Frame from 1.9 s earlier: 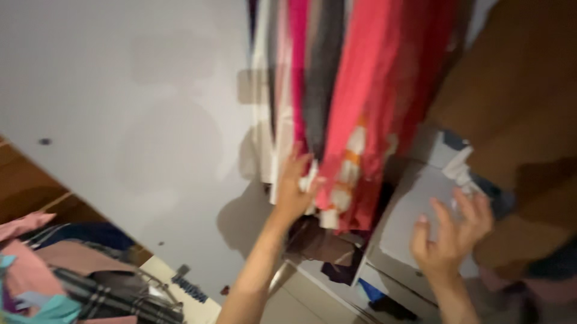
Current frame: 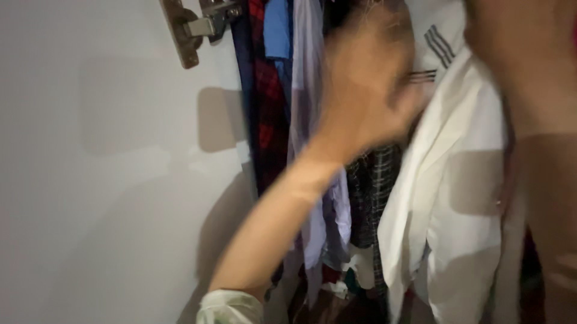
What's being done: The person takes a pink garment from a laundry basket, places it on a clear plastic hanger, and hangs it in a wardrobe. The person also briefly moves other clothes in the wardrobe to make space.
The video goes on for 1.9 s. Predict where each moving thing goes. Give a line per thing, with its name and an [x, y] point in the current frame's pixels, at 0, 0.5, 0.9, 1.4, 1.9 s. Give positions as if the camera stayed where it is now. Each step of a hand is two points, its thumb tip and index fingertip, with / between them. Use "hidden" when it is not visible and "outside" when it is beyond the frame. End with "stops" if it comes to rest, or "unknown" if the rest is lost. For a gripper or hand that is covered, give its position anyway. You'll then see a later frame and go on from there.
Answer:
white shirt with black stripes: hidden hidden hidden [323, 195] [216, 186]
black checked garment: [371, 180] [377, 141] [384, 133] [306, 72] hidden
lavender shirt: [314, 153] [318, 199] [342, 173] [288, 94] [176, 118]
left hand: [421, 89]/[408, 46] [394, 41]/[403, 17] [372, 71]/[356, 21] [314, 143]/[280, 107] [284, 239]/[229, 198]

